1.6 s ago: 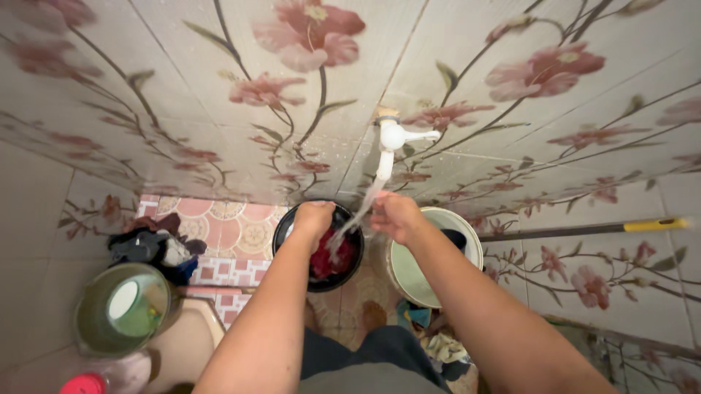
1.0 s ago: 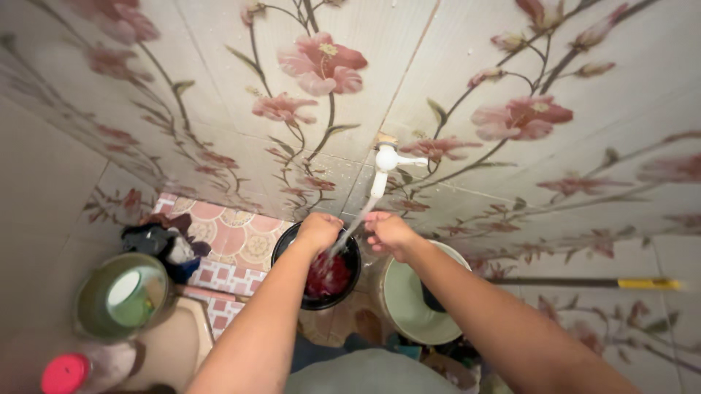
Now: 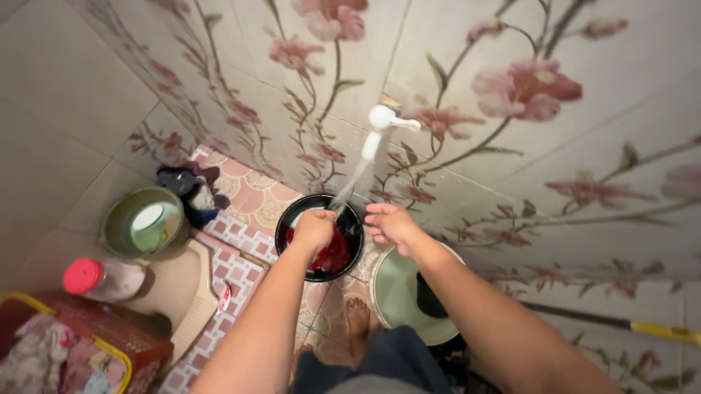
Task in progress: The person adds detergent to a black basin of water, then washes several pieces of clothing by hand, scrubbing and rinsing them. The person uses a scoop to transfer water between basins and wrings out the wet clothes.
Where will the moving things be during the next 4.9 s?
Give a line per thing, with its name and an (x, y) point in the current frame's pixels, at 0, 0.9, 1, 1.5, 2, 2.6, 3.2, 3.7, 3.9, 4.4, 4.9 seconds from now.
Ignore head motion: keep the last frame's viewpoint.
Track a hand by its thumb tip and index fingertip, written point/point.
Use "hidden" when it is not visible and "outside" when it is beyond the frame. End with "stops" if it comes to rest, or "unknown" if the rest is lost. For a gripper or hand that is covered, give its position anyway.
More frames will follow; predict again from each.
black plastic water scoop: (429, 298) (466, 258) (465, 257) (435, 258) (457, 256) (408, 211) (387, 184) (432, 204) (454, 249) (434, 279) (415, 231)
left hand: (333, 215)/(338, 217) (421, 253)/(421, 255) (422, 251)/(421, 253) (421, 251)/(417, 249) (436, 246)/(436, 224) (388, 215)/(391, 204) (338, 202)/(337, 210) (375, 205)/(378, 205) (396, 217)/(399, 216) (399, 215)/(402, 216) (364, 204)/(367, 207)
right hand: (370, 218)/(367, 209) (482, 252)/(493, 253) (478, 252)/(486, 256) (437, 276)/(432, 249) (478, 247)/(450, 228) (412, 235)/(409, 247) (392, 220)/(396, 216) (444, 248)/(446, 240) (467, 289)/(468, 280) (437, 300)/(446, 295) (443, 250)/(451, 260)

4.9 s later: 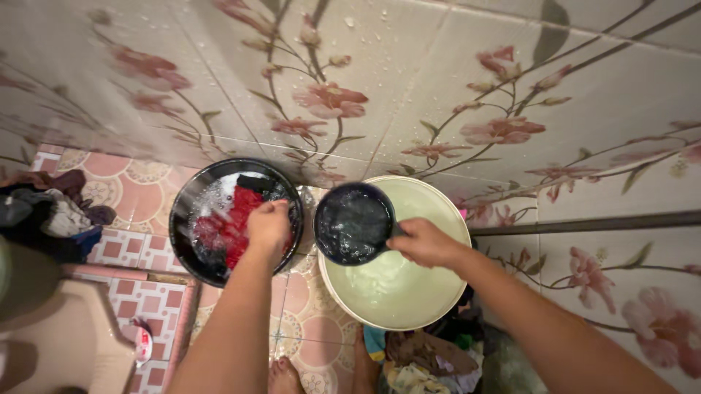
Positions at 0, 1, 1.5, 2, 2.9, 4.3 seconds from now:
black plastic water scoop: (355, 223) (334, 178) (362, 260) stops
bunch of wet red, black and white clothes: (230, 224) (230, 224) (230, 224) (230, 224) (230, 224) (272, 231)
left hand: (284, 203)/(289, 205) (255, 197)/(255, 194) (235, 144)/(238, 152) (240, 156)/(240, 151) (226, 130)/(235, 134) (244, 244)/(249, 240)
right hand: (393, 243)/(405, 252) (349, 254)/(346, 243) (342, 206)/(342, 194) (231, 112)/(252, 18) (181, 91)/outside (294, 217)/(310, 206)

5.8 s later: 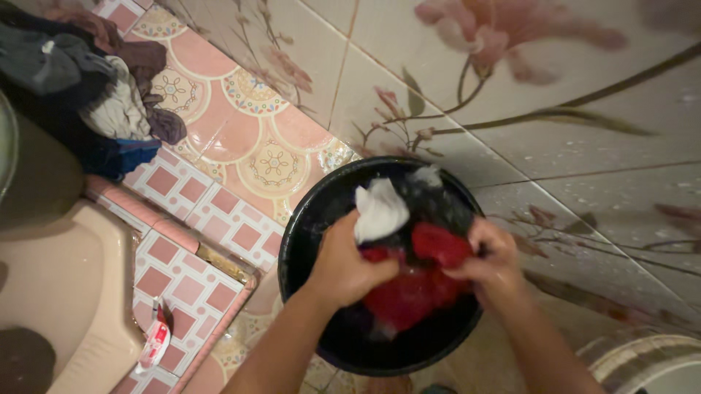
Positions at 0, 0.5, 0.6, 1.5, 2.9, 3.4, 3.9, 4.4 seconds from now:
black wash basin: (383, 266) (383, 266) (383, 266) (383, 266) (384, 279) (391, 278) (347, 352) outside
bunch of wet red, black and white clothes: (403, 260) (383, 282) (379, 284) (386, 286) outside stops
left hand: (395, 262)/(386, 215) (367, 242)/(348, 204) (365, 237)/(344, 196) (365, 234)/(353, 217) (278, 276)/(275, 258) (285, 284)/(279, 272) (254, 379)/(234, 367) outside
right hand: (454, 271)/(478, 257) (384, 265)/(418, 220) (381, 258)/(414, 222) (396, 243)/(404, 230) (468, 281)/(489, 262) (474, 267)/(486, 259) (433, 322)/(445, 310) outside

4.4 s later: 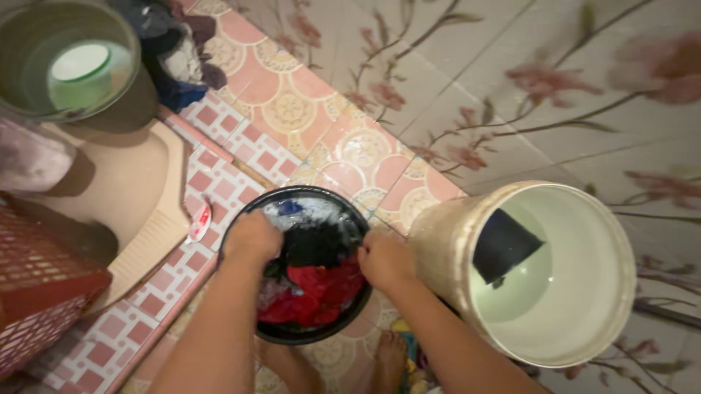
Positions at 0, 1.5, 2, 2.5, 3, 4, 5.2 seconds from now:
large white bucket: (537, 271) (514, 227) (441, 165) (372, 127) (382, 150) (386, 168) (269, 118)
left hand: (274, 225)/(264, 222) (432, 179)/(430, 170) (344, 137)/(342, 133) (268, 110)/(261, 99) (291, 100)/(287, 91) (348, 66)/(349, 65) (169, 56)/(165, 45)
right hand: (365, 249)/(371, 250) (603, 194)/(604, 195) (510, 112)/(512, 110) (442, 57)/(445, 50) (457, 139)/(470, 122) (464, 179)/(485, 151) (321, 82)/(343, 59)

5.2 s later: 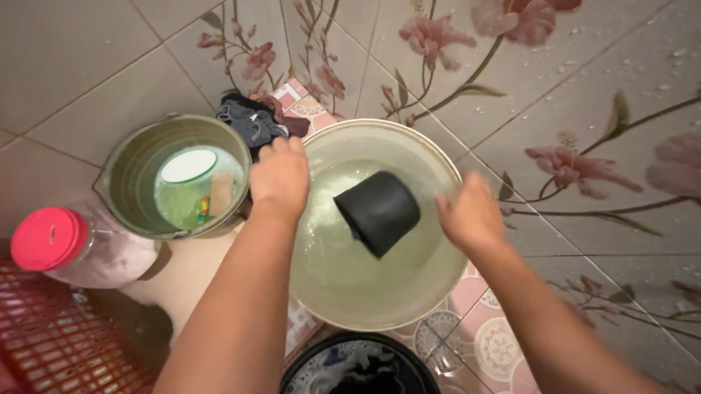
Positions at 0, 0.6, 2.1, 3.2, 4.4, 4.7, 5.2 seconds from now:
black wash basin: (359, 372) (359, 372) (382, 373) (469, 269) (474, 241) stops
large white bucket: (375, 224) (391, 181) (356, 146) stops
olive green bucket with wire handle: (177, 177) (177, 177) (177, 177) (177, 177) (177, 177) (122, 196) (109, 201)
left hand: (294, 164)/(291, 154) (287, 145)/(288, 147) (331, 323)/(305, 290) (410, 236)/(396, 235) (126, 296)/(108, 275) (108, 279)/(101, 259) (118, 276)/(114, 267)
right hand: (438, 198)/(464, 176) (467, 131)/(471, 127) (419, 318)/(427, 310) (506, 247)/(518, 245) (169, 265)/(162, 236) (160, 268)/(140, 224) (121, 229)/(131, 220)

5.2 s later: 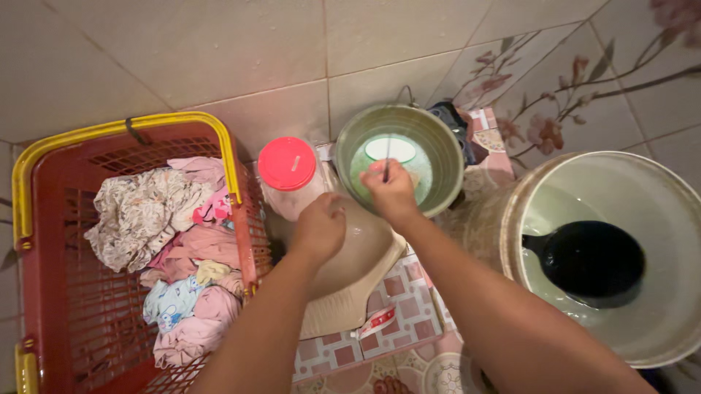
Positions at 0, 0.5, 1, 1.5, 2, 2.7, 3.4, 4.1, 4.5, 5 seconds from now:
olive green bucket with wire handle: (399, 162) (399, 221) (352, 320) outside outside outside outside outside outside outside
green scrub brush with white bristles: (390, 150) (390, 150) (390, 150) (421, 130) (493, 150) outside outside outside stops
left hand: (340, 210)/(335, 196) (419, 194)/(422, 209) (448, 392)/outside unknown
right hand: (366, 174)/(375, 174) (405, 273)/(419, 272) outside/(429, 386) unknown

